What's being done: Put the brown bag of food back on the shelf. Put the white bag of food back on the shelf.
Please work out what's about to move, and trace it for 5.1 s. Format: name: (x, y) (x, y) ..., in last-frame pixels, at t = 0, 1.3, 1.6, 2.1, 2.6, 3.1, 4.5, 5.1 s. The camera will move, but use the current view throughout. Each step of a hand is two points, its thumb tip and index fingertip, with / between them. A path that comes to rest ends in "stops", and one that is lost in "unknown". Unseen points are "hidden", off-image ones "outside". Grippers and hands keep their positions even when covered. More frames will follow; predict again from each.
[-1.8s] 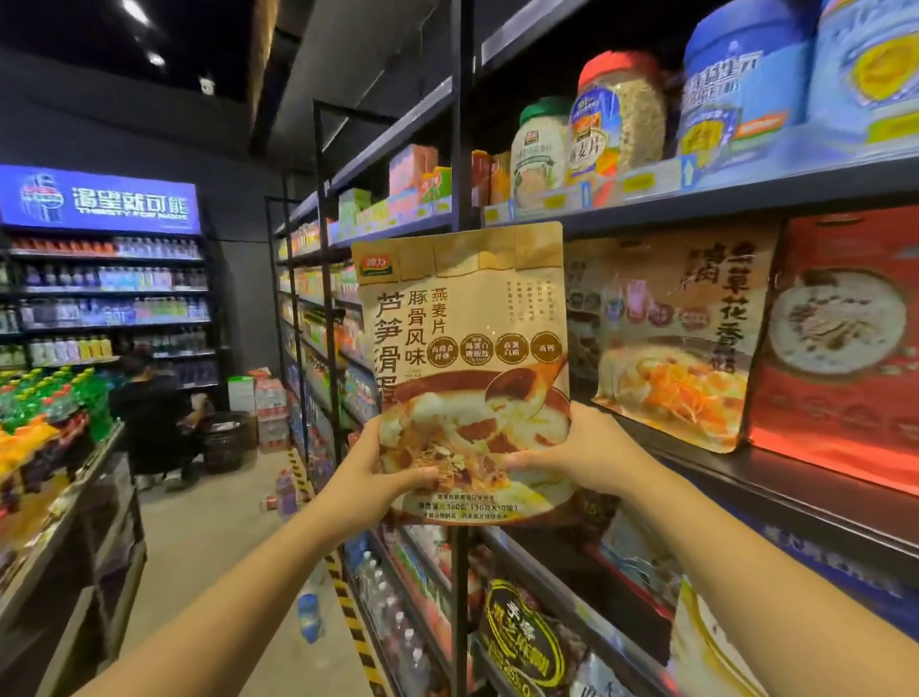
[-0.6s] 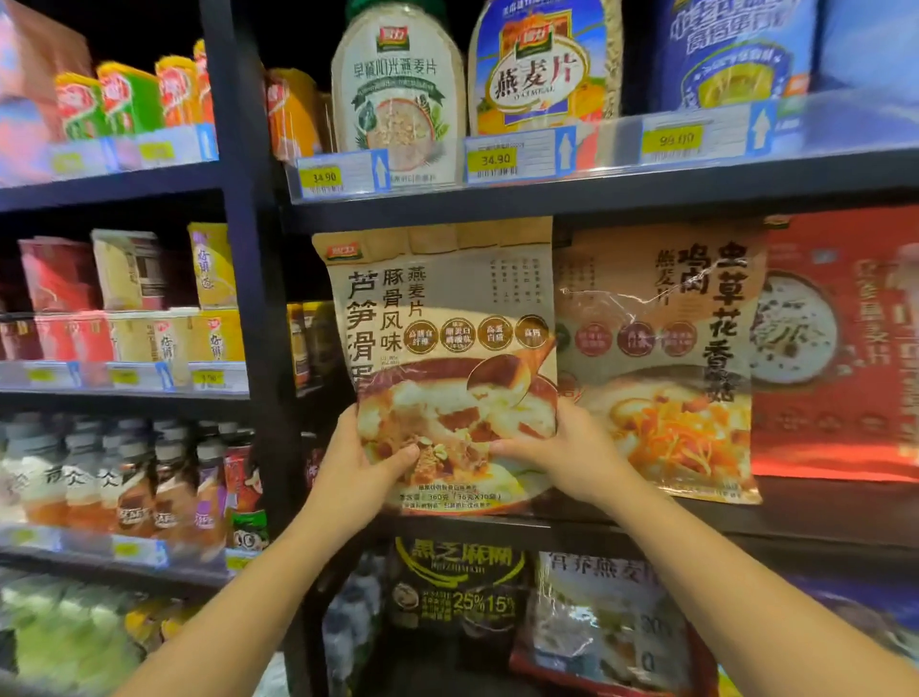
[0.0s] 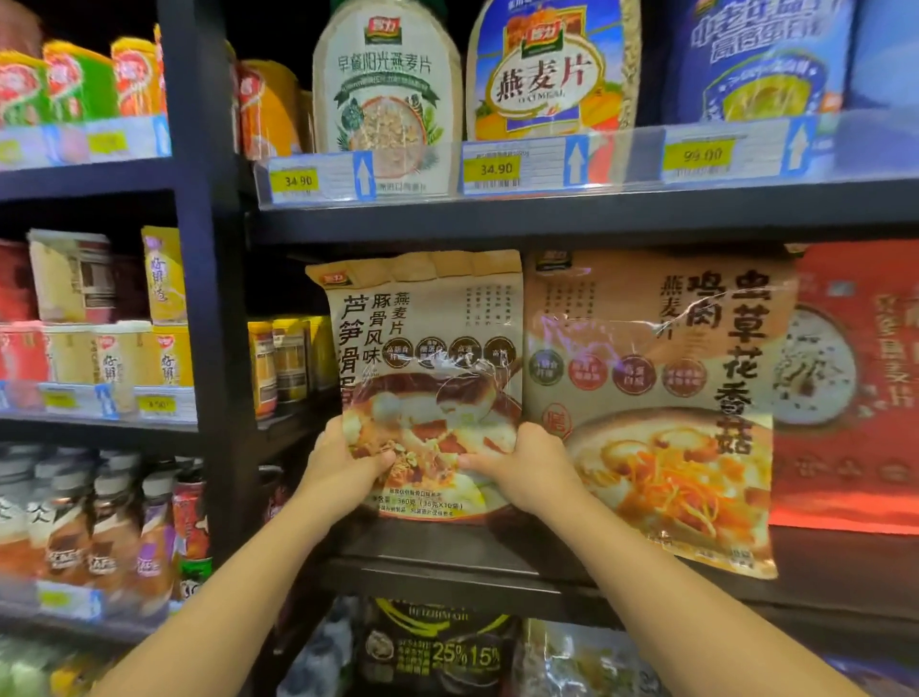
left hand: (393, 452)/(363, 420) (432, 577)/(403, 500) (467, 662)/(427, 559) outside outside outside unknown
right hand: (458, 456)/(504, 449) (566, 581)/(622, 524) (696, 681)/(743, 607) outside outside unknown

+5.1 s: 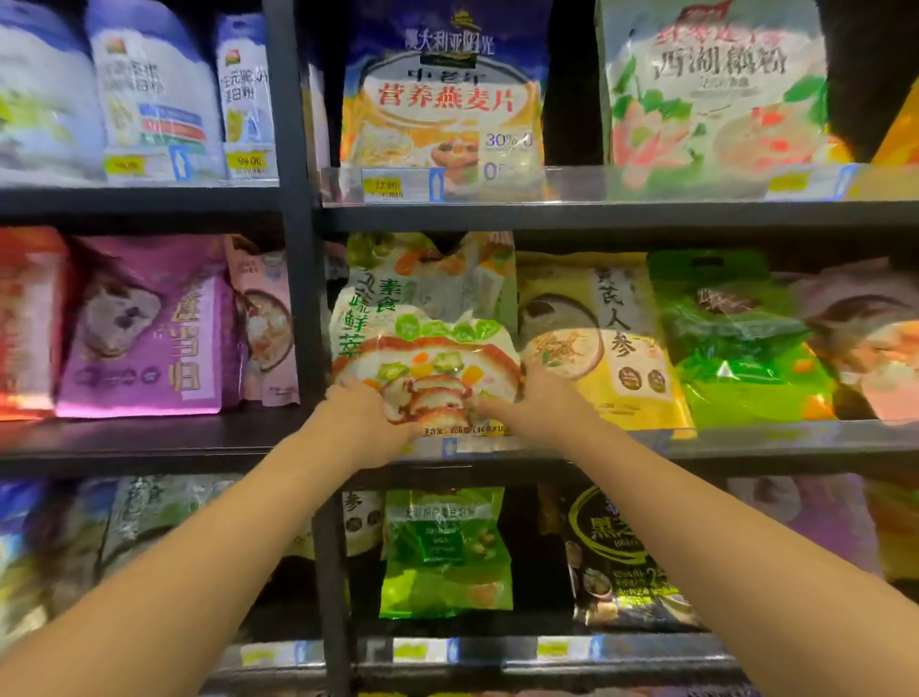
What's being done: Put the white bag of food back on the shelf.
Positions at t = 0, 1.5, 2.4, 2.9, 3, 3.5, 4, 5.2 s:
white and green vegetable oatmeal bag: (427, 342) (434, 338) (455, 333) (461, 360) (462, 367) (394, 418) (128, 503) outside
left hand: (424, 418)/(343, 377) (432, 423)/(374, 387) (437, 375)/(391, 368) (448, 445)/(402, 410) (447, 456)/(372, 409) (364, 552)/(328, 418) (44, 688)/(98, 490) outside
right hand: (469, 396)/(527, 357) (461, 408)/(477, 407) (485, 353)/(518, 367) (497, 401)/(498, 393) (500, 415)/(502, 403) (449, 504)/(471, 472) (188, 633)/(260, 559) outside

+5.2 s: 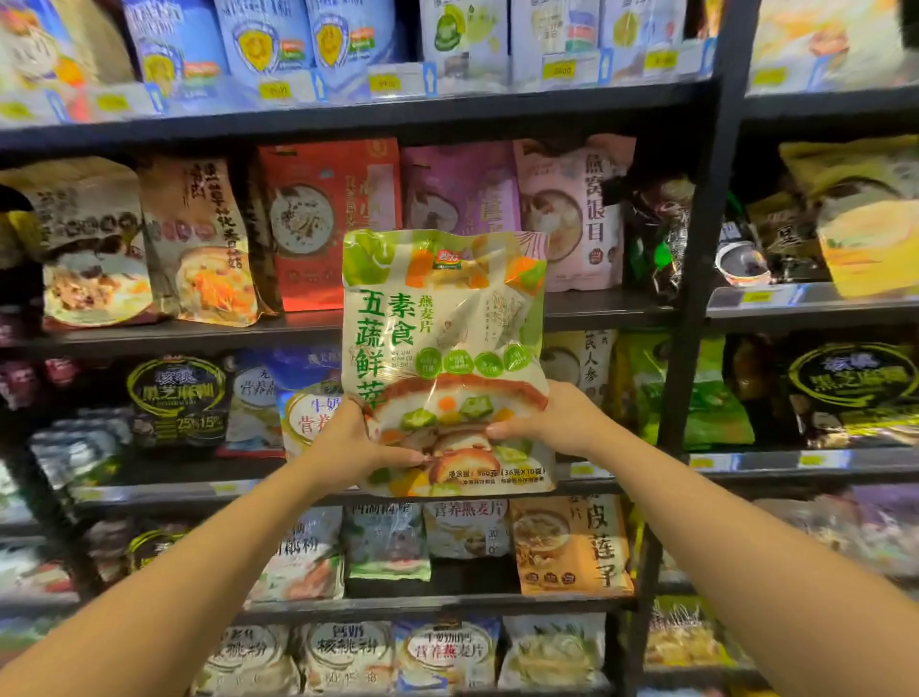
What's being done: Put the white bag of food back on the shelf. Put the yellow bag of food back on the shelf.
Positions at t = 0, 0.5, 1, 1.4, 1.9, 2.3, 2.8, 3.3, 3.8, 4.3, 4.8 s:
white and green vegetable oatmeal bag: (445, 362) (350, 382) (406, 393) (449, 387) (464, 399) (470, 401) (465, 403) (472, 409) (475, 396) stops
left hand: (419, 461)/(396, 408) (321, 478)/(310, 402) (389, 474)/(374, 421) (440, 457)/(426, 411) (456, 456)/(447, 414) (452, 447)/(444, 410) (458, 451)/(449, 419) (444, 448)/(428, 437) (437, 444)/(414, 407) (450, 427)/(433, 378) (629, 394)/(595, 344)
right hand: (486, 427)/(488, 387) (385, 452)/(404, 414) (443, 450)/(458, 418) (488, 436)/(501, 406) (497, 443)/(506, 420) (500, 429)/(509, 419) (497, 434)/(513, 431) (510, 441)/(531, 427) (522, 442)/(546, 412) (564, 441)/(597, 381) (711, 389)/(741, 332)

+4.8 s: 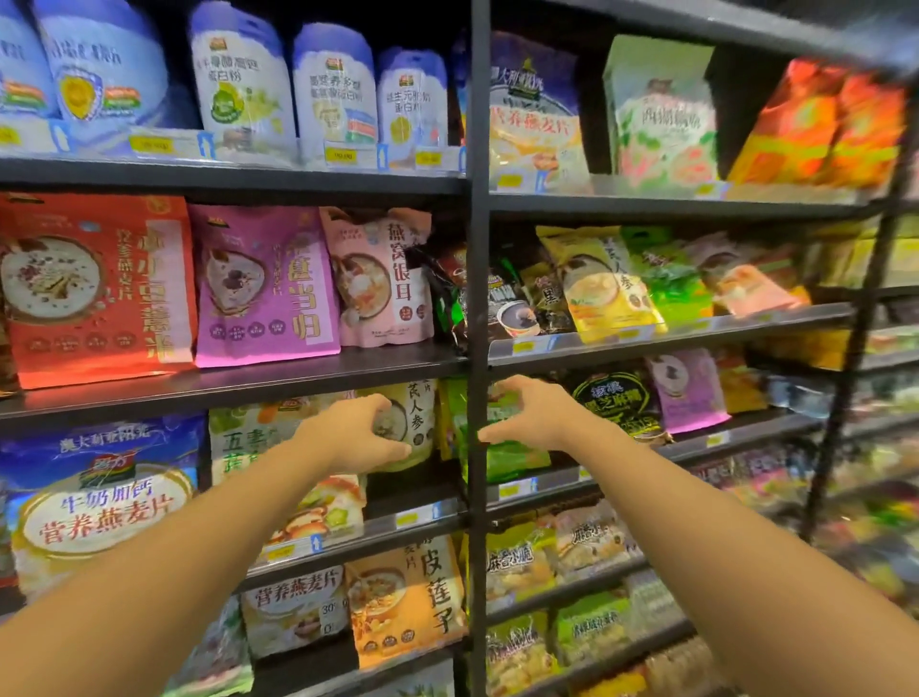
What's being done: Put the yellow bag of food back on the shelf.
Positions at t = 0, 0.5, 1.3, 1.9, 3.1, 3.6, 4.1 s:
yellow ginseng oatmeal bag: (600, 283) (600, 283) (592, 291) (581, 295) (582, 285) (585, 283) (582, 302)
left hand: (413, 444)/(388, 399) (584, 362)/(557, 327) (605, 298)/(562, 292) (612, 291)/(577, 305) (618, 275)/(593, 275) (621, 272)/(604, 278) (627, 291)/(603, 297)
right hand: (476, 431)/(502, 378) (639, 353)/(650, 327) (638, 288)/(652, 287) (626, 290)/(638, 308) (628, 275)/(630, 289) (636, 270)/(642, 287) (637, 288)/(630, 305)

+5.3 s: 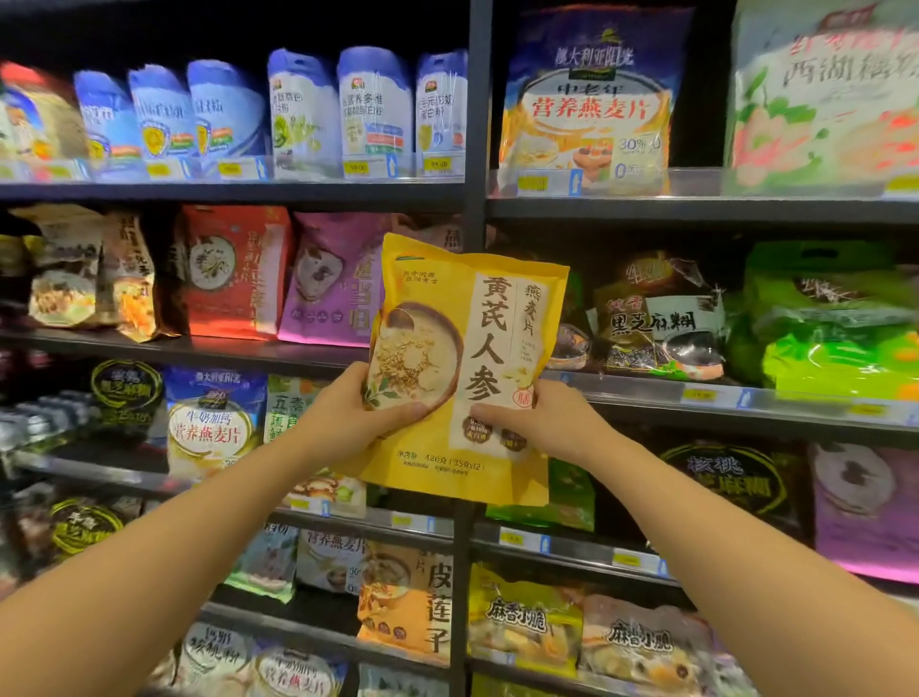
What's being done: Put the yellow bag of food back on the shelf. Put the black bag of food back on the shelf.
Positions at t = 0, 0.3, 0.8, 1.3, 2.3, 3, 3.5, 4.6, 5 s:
yellow ginseng oatmeal bag: (462, 371) (401, 378) (359, 403) (389, 424) (416, 435) (439, 433) stops
left hand: (425, 405)/(394, 377) (356, 420)/(334, 390) (308, 447)/(293, 412) (355, 468)/(338, 438) (398, 472)/(382, 448) (411, 467)/(403, 462) (411, 459)/(408, 456) (336, 489)/(346, 450) (418, 500)/(429, 452)
right hand: (476, 406)/(485, 389) (404, 419)/(421, 401) (346, 449)/(397, 420) (386, 470)/(419, 452) (430, 471)/(465, 454) (448, 468)/(465, 466) (452, 471)/(461, 479) (407, 513)/(448, 486) (489, 532)/(552, 486)

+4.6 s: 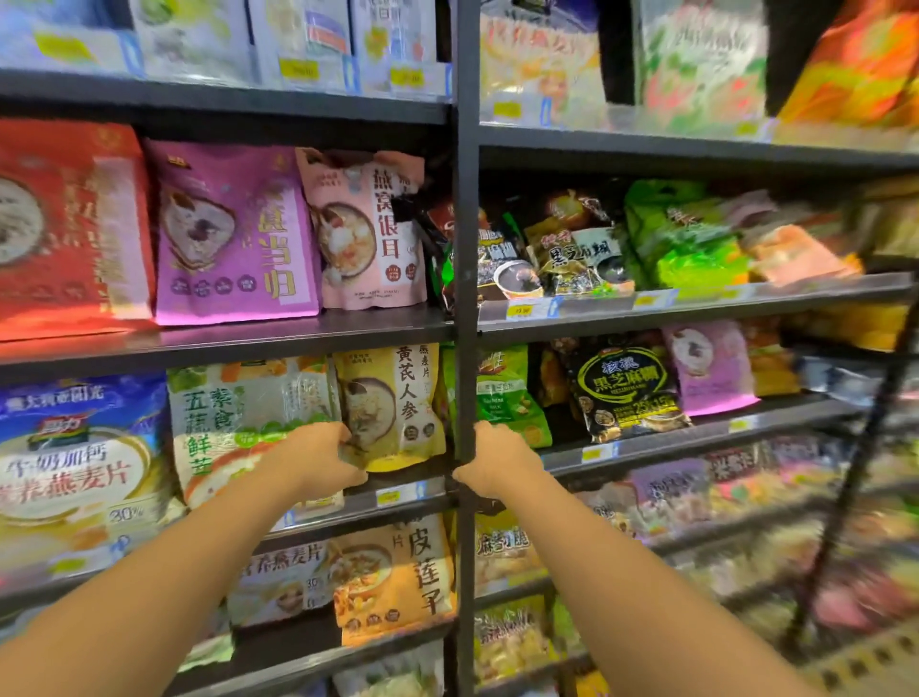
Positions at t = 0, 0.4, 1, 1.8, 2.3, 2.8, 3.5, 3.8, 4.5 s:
black walnut sesame paste bag: (626, 385) (626, 385) (626, 385) (626, 385) (625, 385) (616, 386) (624, 387) (629, 384) (663, 390)
left hand: (366, 470)/(347, 429) (502, 438)/(473, 396) (681, 393)/(625, 366) (643, 394)/(596, 389) (627, 402)/(582, 396) (619, 402)/(575, 392) (620, 392)/(586, 383) (627, 387)/(595, 379) (656, 395)/(614, 401)
right hand: (456, 466)/(479, 429) (586, 441)/(607, 389) (725, 409)/(740, 377) (669, 399)/(680, 383) (649, 400)/(661, 402) (641, 401)/(636, 394) (644, 392)/(641, 388) (653, 385)/(651, 386) (690, 400)/(689, 401)

